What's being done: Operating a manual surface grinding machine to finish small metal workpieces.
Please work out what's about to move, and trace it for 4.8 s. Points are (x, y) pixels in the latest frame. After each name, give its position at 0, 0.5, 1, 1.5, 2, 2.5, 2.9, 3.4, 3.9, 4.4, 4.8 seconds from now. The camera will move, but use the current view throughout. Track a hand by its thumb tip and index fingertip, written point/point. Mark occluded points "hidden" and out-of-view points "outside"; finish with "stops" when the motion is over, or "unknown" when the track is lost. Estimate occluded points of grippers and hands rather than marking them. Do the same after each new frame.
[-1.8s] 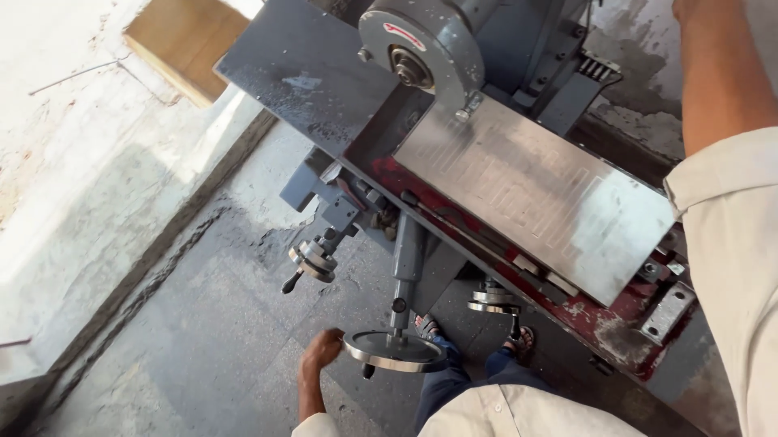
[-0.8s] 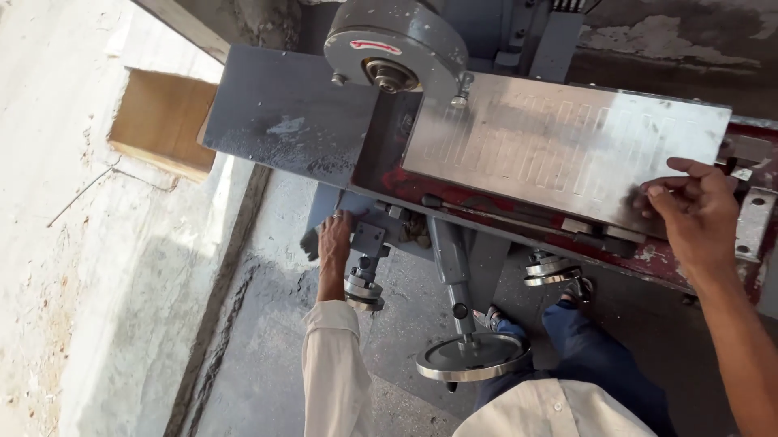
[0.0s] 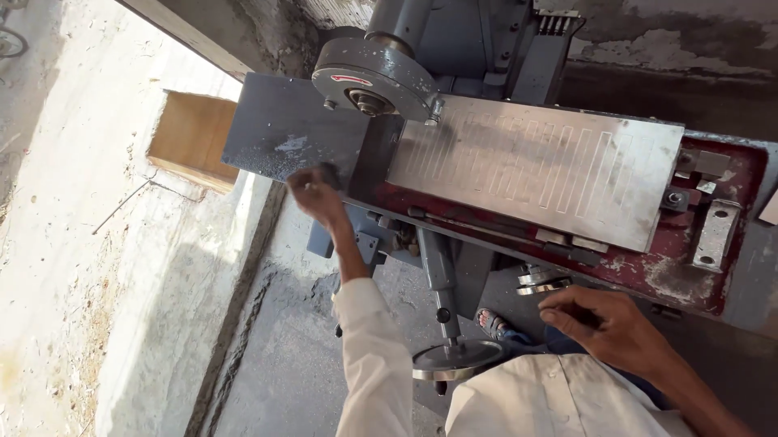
paintbrush with red handle: (323, 177) (382, 153) (523, 134) (323, 215) (341, 215) stops
dark olive rag: (406, 239) (406, 239) (406, 239) (406, 239) (402, 232) (537, 265) (662, 215) (600, 209) (648, 227) (649, 166) (547, 140)
left hand: (337, 173)/(336, 171) (374, 165)/(369, 167) (493, 147)/(484, 148) (331, 232)/(340, 222) (411, 229)/(402, 234) (591, 309)/(586, 280) (601, 255)/(596, 225) (613, 211)/(621, 187) (593, 213)/(589, 202) (614, 240)/(618, 218) (471, 245)/(476, 241)
right hand: (541, 328)/(537, 315) (523, 351)/(520, 338) (502, 354)/(500, 339) (501, 341)/(499, 329) (491, 322)/(488, 309) (588, 245)/(552, 230) (690, 217)/(663, 170) (674, 235)/(608, 188) (678, 234)/(660, 219) (641, 173)/(658, 149) (514, 139)/(535, 117)

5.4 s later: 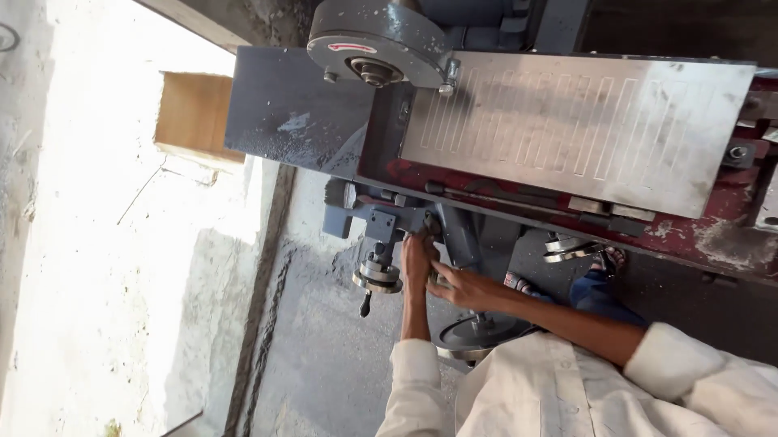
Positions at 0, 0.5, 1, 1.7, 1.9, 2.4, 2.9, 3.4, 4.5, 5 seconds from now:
dark olive rag: (430, 233) (421, 212) (422, 214) stops
small flat steel bar: outside outside outside (519, 231) (536, 221) (530, 106) (531, 100) (535, 97) (511, 105) (511, 105)
long chuck lever with black grip: (523, 205) (523, 205) (523, 205) (523, 205) (523, 205) (523, 205) (523, 205) (523, 205) (523, 205) (485, 214)
large chrome-rimmed handwheel: (480, 335) (480, 335) (480, 335) (480, 335) (480, 335) (480, 335) (480, 335) (480, 335) (480, 335) (454, 348)
left hand: (430, 236)/(430, 231) (429, 201)/(420, 213) (445, 216)/(430, 204) (461, 169)/(503, 155) (382, 166)/(404, 155) (472, 183)/(490, 183) (569, 116)/(487, 96) (571, 113)/(491, 91) (563, 141)/(480, 122) (509, 327)/(496, 327)
right hand: (429, 287)/(436, 263) (777, 212)/(777, 203) outside (552, 256)/(542, 230) (566, 247)/(558, 226) (548, 124)/(552, 94) (588, 98)/(587, 72) (587, 97)/(583, 76) (585, 110)/(582, 92) (376, 229)/(381, 196)

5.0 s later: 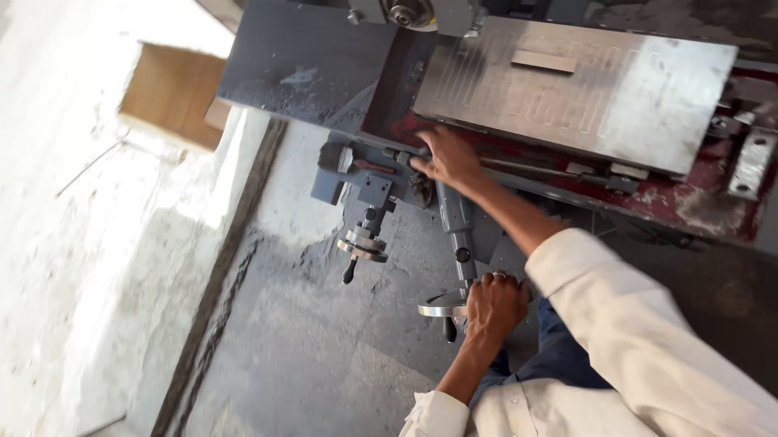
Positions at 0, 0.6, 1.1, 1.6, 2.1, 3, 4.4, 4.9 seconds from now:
long chuck lever with black grip: (517, 168) (702, 247) (687, 234) stops
large chrome-rimmed handwheel: (462, 305) (450, 317) (480, 320) (509, 334) (570, 324) (573, 332) (555, 335) (555, 340)
small chrome handwheel with black crank: (563, 241) (563, 241) (563, 241) (563, 241) (609, 252) (614, 259) (600, 260) (600, 258)
sliding grinder table with magnetic chuck: (574, 91) (574, 91) (571, 110) (573, 133) (696, 151) stops
left hand: (524, 285)/(507, 287) (515, 314)/(490, 309) (413, 299)/(424, 309) (576, 340)/(555, 328) (572, 312)/(560, 325) (574, 324)/(562, 334) (568, 330)/(551, 332) (568, 328)/(551, 334)
right hand: (408, 163)/(416, 133) (666, 284)/(709, 279) (481, 340)/(468, 351) (630, 292)/(626, 292) (611, 267)/(603, 276) (624, 276)/(614, 283) (591, 278)/(582, 283) (614, 270)/(604, 280)

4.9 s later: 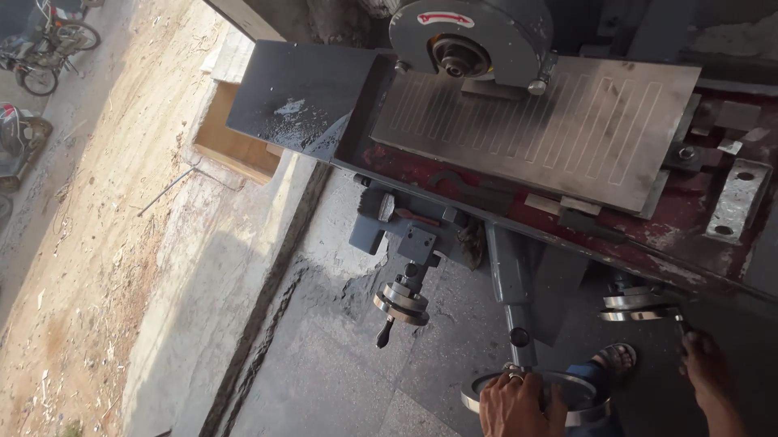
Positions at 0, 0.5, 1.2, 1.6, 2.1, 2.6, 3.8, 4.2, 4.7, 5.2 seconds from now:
left hand: (553, 385)/(534, 390) (554, 385)/(535, 392) (515, 376)/(507, 384) (509, 380)/(504, 385) (518, 380)/(510, 388) (520, 376)/(508, 391) (517, 373)/(504, 389) (518, 369)/(505, 385) (514, 369)/(502, 387) (511, 370)/(500, 388)
right hand: (662, 325)/(651, 338) (639, 327)/(631, 340) (638, 319)/(628, 328) (658, 321)/(644, 333) (630, 325)/(621, 337) (655, 326)/(644, 331) (621, 328)/(614, 331) (625, 322)/(620, 329) (654, 331)/(646, 343) (620, 332)/(613, 340)

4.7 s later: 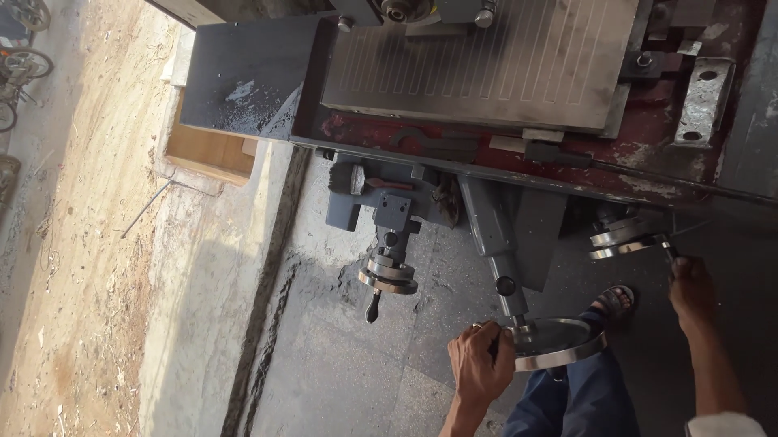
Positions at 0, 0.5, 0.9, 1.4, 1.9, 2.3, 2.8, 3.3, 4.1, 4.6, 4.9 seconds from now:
large chrome-rimmed handwheel: (536, 344) (535, 342) (537, 344) (534, 342) (531, 342) (522, 340) (523, 338) (521, 338) (523, 341) (525, 343) (532, 338)
sliding grinder table with magnetic chuck: (478, 57) (478, 57) (478, 57) (478, 57) (475, 59) (475, 58) (436, 56) (424, 57) (490, 66) (439, 65) (420, 54)
left hand: (506, 327)/(497, 348) (504, 329)/(495, 349) (505, 331)/(497, 350) (504, 332)/(495, 351) (506, 357)/(505, 351) (579, 370)/(568, 363) (484, 342)/(532, 367) (444, 336)/(477, 357) (478, 363)/(468, 333) (495, 347)/(524, 394) (484, 320)/(520, 334)
right hand: (659, 262)/(653, 275) (624, 269)/(618, 279) (630, 262)/(626, 269) (656, 254)/(648, 271) (625, 267)/(618, 275) (666, 242)/(650, 249) (647, 221)/(647, 228) (605, 244)/(625, 235) (597, 256)/(656, 231) (611, 257)/(619, 234) (600, 258)/(617, 232)

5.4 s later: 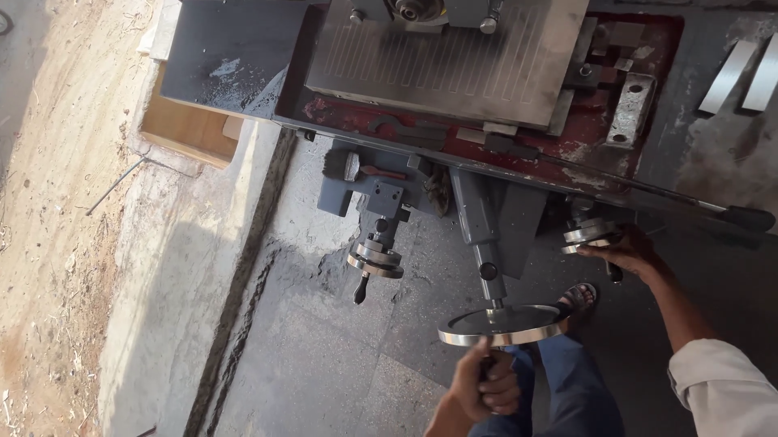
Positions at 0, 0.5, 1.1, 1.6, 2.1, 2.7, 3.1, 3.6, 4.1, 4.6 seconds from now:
large chrome-rimmed handwheel: (503, 324) (513, 334) (518, 330) (530, 328) (529, 328) (528, 324) (519, 324) (524, 323) (520, 339) (520, 330)
small chrome handwheel with black crank: (592, 237) (600, 241) (602, 237) (610, 231) (609, 232) (609, 231) (607, 232) (603, 233) (613, 255) (613, 255)
sliding grinder table with magnetic chuck: (444, 53) (500, 73) (456, 64) (439, 56) (446, 57) (495, 50) (514, 62) (482, 49) (451, 58) (412, 70)
left hand: (493, 335)/(494, 372) (474, 347)/(471, 348) (541, 328)/(558, 379) (495, 312)/(526, 334) (477, 313)/(503, 336) (557, 322)/(553, 336) (493, 356)/(447, 329) (565, 316)/(572, 311) (510, 356)/(504, 342) (570, 343)/(561, 329)
right hand: (577, 256)/(595, 235) (581, 261)/(594, 238) (579, 257)/(616, 217) (589, 253)/(618, 218) (592, 254)/(603, 227) (592, 252)/(605, 227) (589, 252)/(600, 228) (591, 249)/(621, 216) (544, 350)/(545, 330) (465, 360)/(475, 339)

